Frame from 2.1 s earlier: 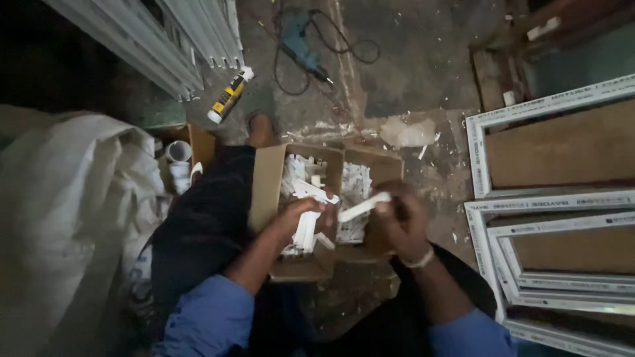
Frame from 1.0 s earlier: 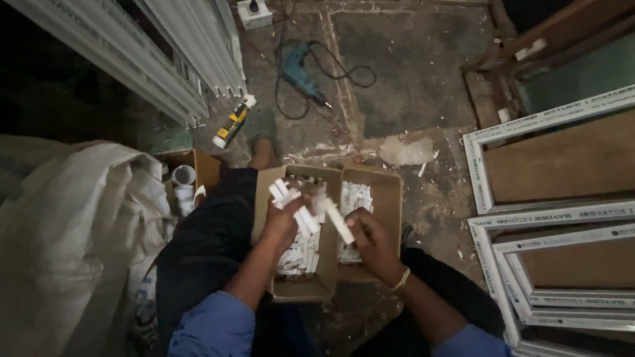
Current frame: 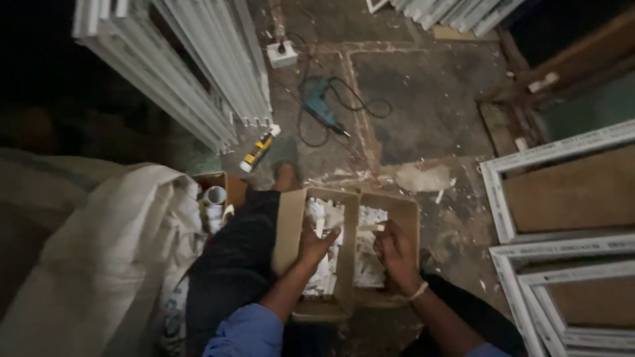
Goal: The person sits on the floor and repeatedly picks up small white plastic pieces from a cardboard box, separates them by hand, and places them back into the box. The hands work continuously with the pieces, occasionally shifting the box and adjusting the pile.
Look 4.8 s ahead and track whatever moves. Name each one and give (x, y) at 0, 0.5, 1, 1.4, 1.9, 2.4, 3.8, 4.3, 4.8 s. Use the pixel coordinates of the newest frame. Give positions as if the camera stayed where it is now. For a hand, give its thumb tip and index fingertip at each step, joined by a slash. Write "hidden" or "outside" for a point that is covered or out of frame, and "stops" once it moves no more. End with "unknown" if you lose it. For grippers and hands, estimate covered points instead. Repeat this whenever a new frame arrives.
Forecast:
white plastic strip: (371, 228) (367, 237) (354, 252) (354, 257) (363, 249) (361, 253) (363, 258) (341, 227) hidden
left hand: (342, 223)/(306, 203) (353, 244)/(346, 216) (354, 246)/(359, 235) (355, 244)/(362, 239) (356, 281)/(367, 224) (358, 286)/(363, 229) (365, 288)/(362, 233) (352, 246)/(330, 202) (338, 250)/(342, 217)
right hand: (382, 232)/(376, 235) (373, 238)/(372, 244) (359, 256)/(361, 251) (361, 260)/(363, 253) (372, 247)/(367, 248) (368, 253)/(368, 226) (369, 244)/(354, 241) (380, 249)/(387, 226) (380, 254)/(397, 236)

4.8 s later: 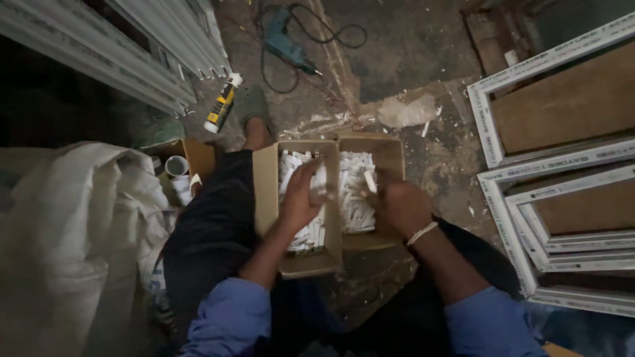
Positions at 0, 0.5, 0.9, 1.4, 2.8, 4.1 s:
folded white plastic clip: (370, 181) (351, 190) (336, 197) hidden (372, 172) hidden
left hand: (321, 198)/(319, 164) (310, 194)/(308, 193) (330, 201)/(325, 192) (298, 202)/(299, 197) (292, 195)/(290, 185) (313, 174)/(308, 170)
right hand: (364, 196)/(379, 175) (347, 192)/(360, 172) (341, 206)/(338, 191) (349, 199)/(360, 173) (374, 183)/(371, 167) (370, 193)/(374, 177)

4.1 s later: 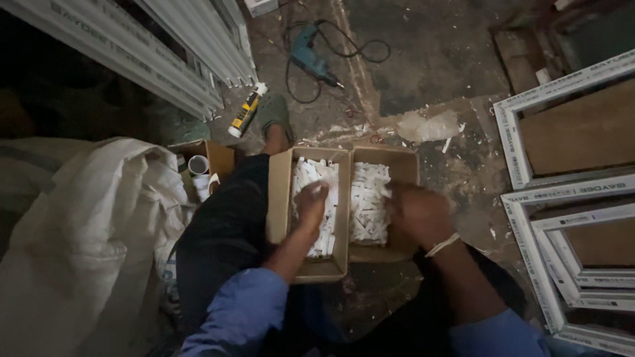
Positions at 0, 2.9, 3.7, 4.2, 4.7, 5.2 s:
folded white plastic clip: hidden hidden (372, 210) (363, 209) (355, 208) (352, 201)
left hand: (330, 180)/(325, 177) (305, 207)/(308, 183) (350, 211)/(352, 200) (349, 207)/(351, 197) (348, 210)/(348, 198) (346, 203)/(348, 193)
right hand: (383, 202)/(389, 187) (346, 189)/(347, 173) (364, 216)/(367, 207) (359, 215)/(359, 205) (356, 218)/(359, 215) (357, 210)/(354, 200)

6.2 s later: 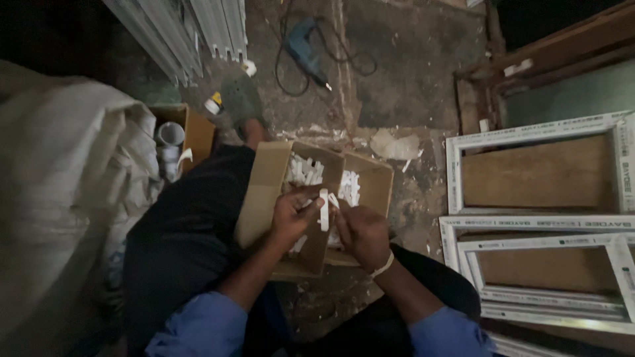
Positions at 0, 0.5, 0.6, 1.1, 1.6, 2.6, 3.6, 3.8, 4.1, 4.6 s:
folded white plastic clip: (333, 201) (326, 204) (326, 205) (326, 207) (353, 207) (346, 212) (334, 209) (335, 213) stops
white plastic strip: (324, 210) (318, 213) (318, 214) (315, 215) (312, 210) (319, 197) (316, 196) (316, 200) (310, 206) (315, 222)
left hand: (322, 203)/(324, 194) (316, 203)/(319, 194) (316, 204)/(320, 195) (317, 204)/(320, 191) (302, 203)/(304, 186) (322, 211)/(312, 208) (319, 223)/(308, 219) (319, 225)/(310, 219) (323, 228)/(313, 225) (308, 228)/(305, 229)
right hand: (336, 215)/(336, 205) (329, 225)/(331, 220) (330, 229)/(331, 226) (329, 225)/(329, 211) (341, 212)/(339, 204) (331, 215)/(331, 215) (326, 217)/(330, 206) (328, 226)/(329, 203) (329, 227)/(331, 208) (336, 229)/(337, 205)

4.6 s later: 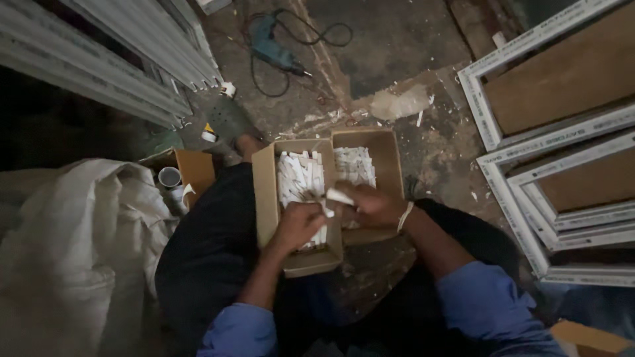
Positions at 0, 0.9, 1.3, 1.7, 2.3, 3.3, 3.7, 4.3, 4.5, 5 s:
folded white plastic clip: (340, 197) (339, 186) (355, 182) (352, 177) (363, 168) (362, 178) (352, 188) (350, 180) (343, 184) (363, 174)
white plastic strip: (326, 209) (314, 206) (321, 224) (320, 205) (325, 200) (320, 204) (321, 221) (323, 200) (321, 194) (326, 202)
left hand: (321, 217)/(319, 219) (303, 207)/(306, 216) (292, 199)/(296, 207) (318, 209)/(319, 195) (313, 207)/(309, 179) (312, 221)/(311, 186) (310, 236)/(318, 205) (323, 210)/(319, 188) (320, 205)/(317, 193) (310, 195)/(309, 184)
right hand: (343, 211)/(338, 187) (310, 213)/(323, 183) (326, 203)/(334, 184) (329, 199)/(337, 185) (341, 185)/(337, 175) (342, 203)/(342, 184) (346, 218)/(338, 194) (329, 198)/(341, 172) (334, 200)/(341, 176) (355, 194)/(363, 170)

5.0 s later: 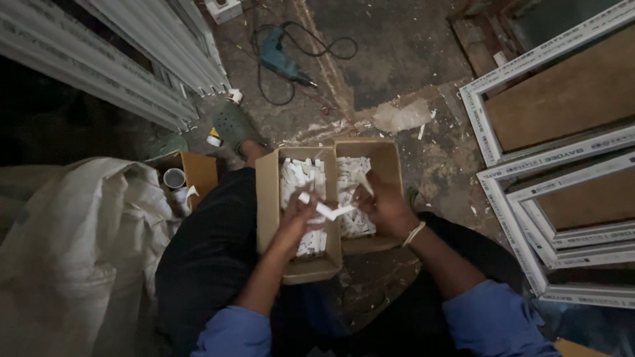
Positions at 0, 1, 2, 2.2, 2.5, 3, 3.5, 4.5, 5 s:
handful of white plastic pieces: hidden hidden hidden hidden hidden hidden hidden (335, 221) (314, 218)
left hand: (312, 202)/(312, 191) (325, 214)/(331, 198) (254, 193)/(253, 189) (257, 196)/(259, 192) (259, 199)/(262, 196) (260, 193)/(263, 190) (309, 225)/(315, 214) (356, 287)/(311, 231) (297, 204)/(302, 182)
right hand: (357, 202)/(365, 179) (332, 232)/(329, 212) (283, 195)/(310, 154) (291, 207)/(308, 171) (297, 209)/(305, 167) (303, 207)/(305, 180) (310, 212)/(312, 193) (341, 225)/(332, 199) (309, 225)/(317, 204)

